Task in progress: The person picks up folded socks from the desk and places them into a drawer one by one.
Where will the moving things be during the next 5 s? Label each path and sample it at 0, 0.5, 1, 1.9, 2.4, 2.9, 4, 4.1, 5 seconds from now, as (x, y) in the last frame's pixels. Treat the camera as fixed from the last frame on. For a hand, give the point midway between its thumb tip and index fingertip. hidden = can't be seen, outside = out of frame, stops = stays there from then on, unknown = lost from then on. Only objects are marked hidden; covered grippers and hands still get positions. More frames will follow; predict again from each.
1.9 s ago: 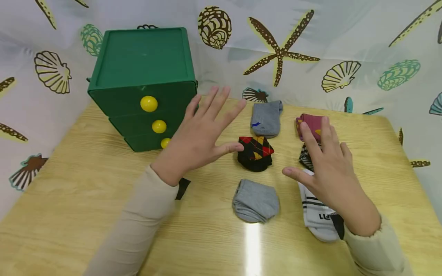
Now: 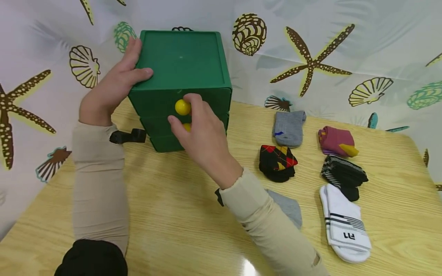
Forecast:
green drawer with yellow knob: (180, 102) (178, 103) (177, 111) (178, 129) (179, 142) (180, 147) (183, 147) stops
black and red argyle socks: (278, 163) (278, 163) (278, 163) (278, 163) (278, 163) (278, 163) (275, 164) (276, 163) (284, 137)
right hand: (171, 112) (172, 113) (173, 119) (173, 143) (173, 160) (175, 168) (257, 156) (258, 157) (268, 131)

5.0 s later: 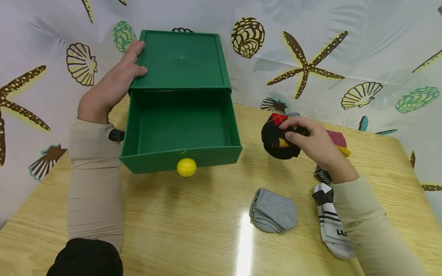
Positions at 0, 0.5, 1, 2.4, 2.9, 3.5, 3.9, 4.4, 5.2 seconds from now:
black and red argyle socks: (280, 137) (265, 103) (195, 116) (161, 134) stops
plain gray folded socks: (274, 211) (274, 211) (274, 211) (274, 211) (274, 211) (274, 211) (270, 213) (275, 175) (224, 112)
right hand: (265, 132) (259, 102) (189, 110) (177, 102) (266, 131) (254, 189) (252, 200) (261, 164) (218, 99)

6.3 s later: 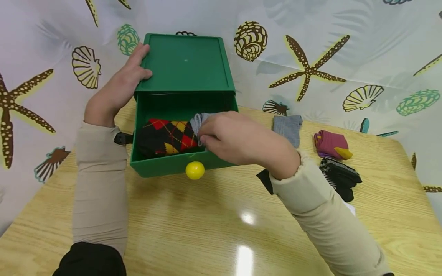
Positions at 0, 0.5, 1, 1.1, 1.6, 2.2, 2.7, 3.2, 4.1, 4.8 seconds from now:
green drawer with yellow knob: (190, 149) (190, 149) (190, 149) (190, 149) (186, 144) (185, 137) (185, 124) (185, 110) (186, 104) (186, 104)
green drawer with yellow knob: hidden hidden hidden hidden hidden hidden hidden (172, 131) (172, 131) (188, 128)
plain gray folded socks: (201, 123) (214, 129) (214, 129) (214, 129) (214, 129) (214, 129) (214, 129) hidden hidden hidden
right hand: (194, 141) (189, 138) (193, 166) (189, 169) (179, 162) (179, 150) (179, 134) (178, 117) (178, 112) (178, 131)

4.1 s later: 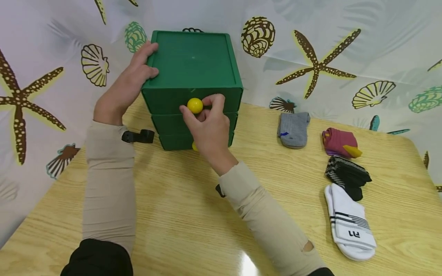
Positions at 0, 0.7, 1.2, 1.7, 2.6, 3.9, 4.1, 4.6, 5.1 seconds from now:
green drawer with yellow knob: (181, 125) (195, 125) (196, 127) (196, 133) (197, 146) (195, 160) stops
right hand: (185, 109) (185, 128) (187, 130) (188, 138) (188, 154) (188, 176) (188, 177) (200, 183) (271, 136)

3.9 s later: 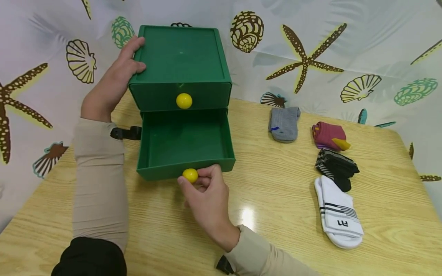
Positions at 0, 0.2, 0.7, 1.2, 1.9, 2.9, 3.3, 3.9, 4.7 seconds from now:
gray socks with blue mark: (284, 124) (284, 124) (284, 124) (284, 124) (275, 128) (269, 130) (270, 120) (227, 138) (174, 144)
right hand: (179, 172) (180, 172) (192, 179) (262, 131) (260, 125) (253, 123) (254, 113) (212, 124) (169, 132)

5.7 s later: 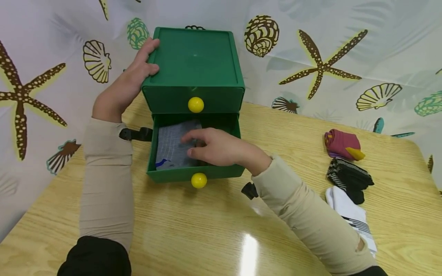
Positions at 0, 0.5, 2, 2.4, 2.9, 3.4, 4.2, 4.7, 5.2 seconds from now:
white socks with black stripes: (353, 218) (353, 218) (348, 227) (330, 231) (314, 206) (287, 167) (213, 142) (208, 142) (208, 141)
right hand: (177, 146) (206, 133) (328, 211) (313, 208) (298, 187) (275, 151) (211, 128) (207, 135) (205, 135)

